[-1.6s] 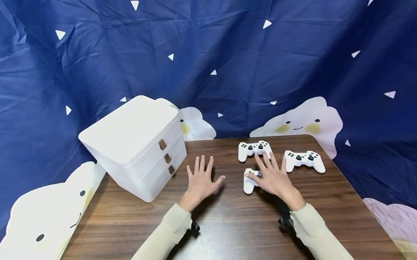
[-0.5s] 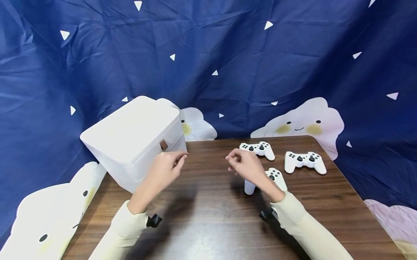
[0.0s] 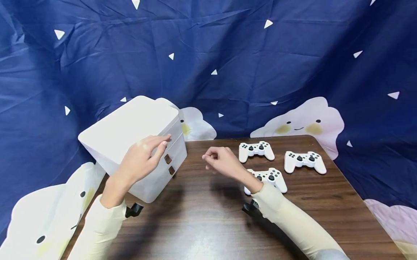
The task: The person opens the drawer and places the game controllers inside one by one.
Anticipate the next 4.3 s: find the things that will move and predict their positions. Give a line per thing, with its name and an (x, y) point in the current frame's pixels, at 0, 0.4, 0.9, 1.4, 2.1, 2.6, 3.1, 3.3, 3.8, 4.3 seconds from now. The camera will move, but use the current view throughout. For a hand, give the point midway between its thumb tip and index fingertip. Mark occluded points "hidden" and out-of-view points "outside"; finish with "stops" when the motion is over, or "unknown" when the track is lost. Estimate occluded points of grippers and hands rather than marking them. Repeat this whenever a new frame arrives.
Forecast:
white plastic drawer with brown tab: (167, 142) (167, 142) (167, 142) (167, 142) (163, 142) (162, 142) (163, 142) (164, 143) (171, 147) (178, 151)
left hand: (173, 139) (163, 137) (159, 140) stops
right hand: (208, 158) (196, 157) (178, 150) (168, 143) (167, 146) (166, 149) (167, 149) (170, 150) (178, 153) (186, 157)

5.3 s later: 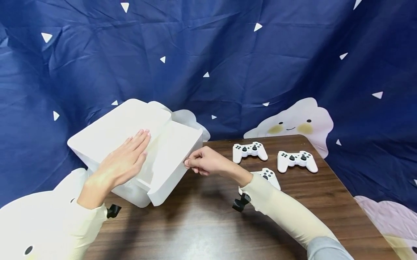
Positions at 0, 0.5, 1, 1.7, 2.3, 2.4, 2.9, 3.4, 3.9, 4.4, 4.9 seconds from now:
right hand: (191, 167) (194, 167) (197, 163) (215, 156) (249, 138) (254, 137) (263, 141) (260, 145) stops

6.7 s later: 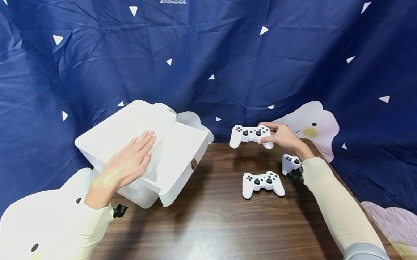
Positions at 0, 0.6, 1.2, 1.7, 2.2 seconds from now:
white game controller: (251, 134) (244, 130) (234, 128) (224, 124) hidden
right hand: (263, 132) (255, 128) (245, 125) (236, 120) unknown

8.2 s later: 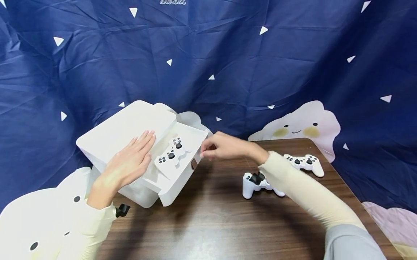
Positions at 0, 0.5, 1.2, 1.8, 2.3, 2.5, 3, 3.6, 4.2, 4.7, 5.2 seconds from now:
white plastic drawer with brown tab: (189, 161) (189, 161) (189, 161) (186, 160) (177, 154) (173, 151) (165, 147) (160, 146) stops
right hand: (207, 158) (202, 168) (199, 169) (196, 167) (186, 160) (182, 158) (172, 154) (165, 151) (165, 153) (177, 151) (176, 159)

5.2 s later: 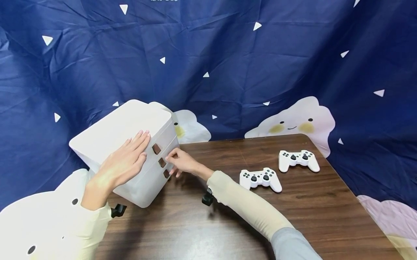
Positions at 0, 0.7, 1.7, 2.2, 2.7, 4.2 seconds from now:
white plastic drawer with brown tab: (162, 161) (160, 161) (162, 161) (173, 167) (183, 171) (188, 174)
right hand: (171, 158) (167, 165) (168, 166) (180, 171) (191, 174) (225, 173)

